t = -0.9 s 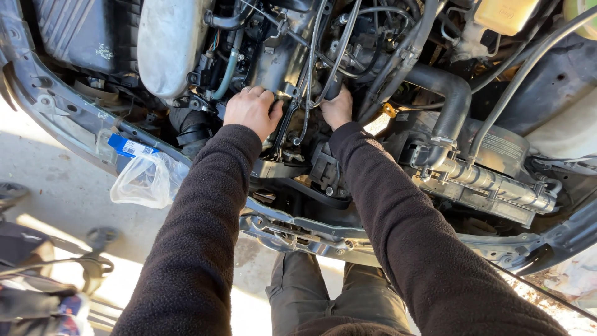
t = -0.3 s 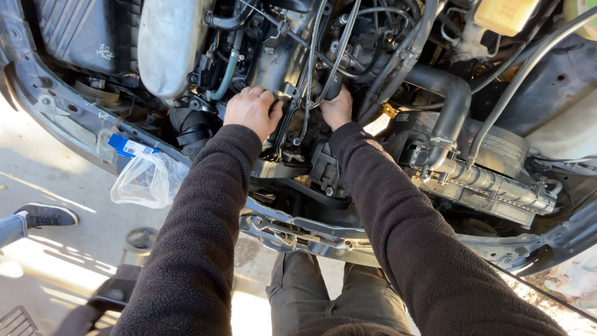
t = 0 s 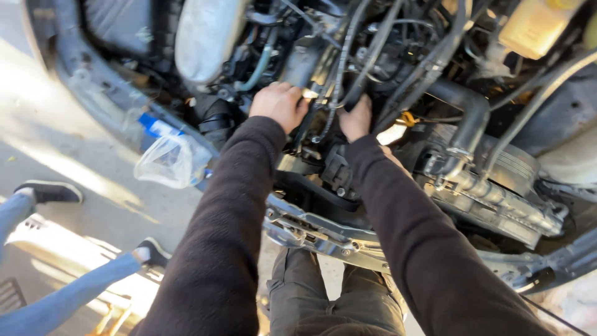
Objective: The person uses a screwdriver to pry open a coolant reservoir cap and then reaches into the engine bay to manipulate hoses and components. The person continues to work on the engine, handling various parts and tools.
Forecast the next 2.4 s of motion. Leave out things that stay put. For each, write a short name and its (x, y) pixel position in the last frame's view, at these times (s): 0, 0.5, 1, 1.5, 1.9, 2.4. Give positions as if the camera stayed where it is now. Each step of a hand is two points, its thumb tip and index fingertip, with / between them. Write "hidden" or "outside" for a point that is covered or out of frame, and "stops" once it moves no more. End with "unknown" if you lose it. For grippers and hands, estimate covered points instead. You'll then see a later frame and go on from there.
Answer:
small blue parts box with white label: (160, 127) (160, 127) (165, 131) (129, 148) (128, 155) (132, 155)
clear plastic bag: (166, 162) (166, 162) (165, 169) (175, 164) (179, 163) (184, 161)
left hand: (306, 101)/(297, 100) (308, 91)/(300, 88) (162, 126)/(159, 127) (127, 153)/(136, 154) (126, 162)/(138, 159) (131, 162)/(142, 158)
right hand: (339, 106)/(355, 95) (322, 166)/(329, 154) (185, 153)/(210, 139) (205, 143)/(213, 147) (207, 139)/(214, 144) (210, 139)/(215, 142)

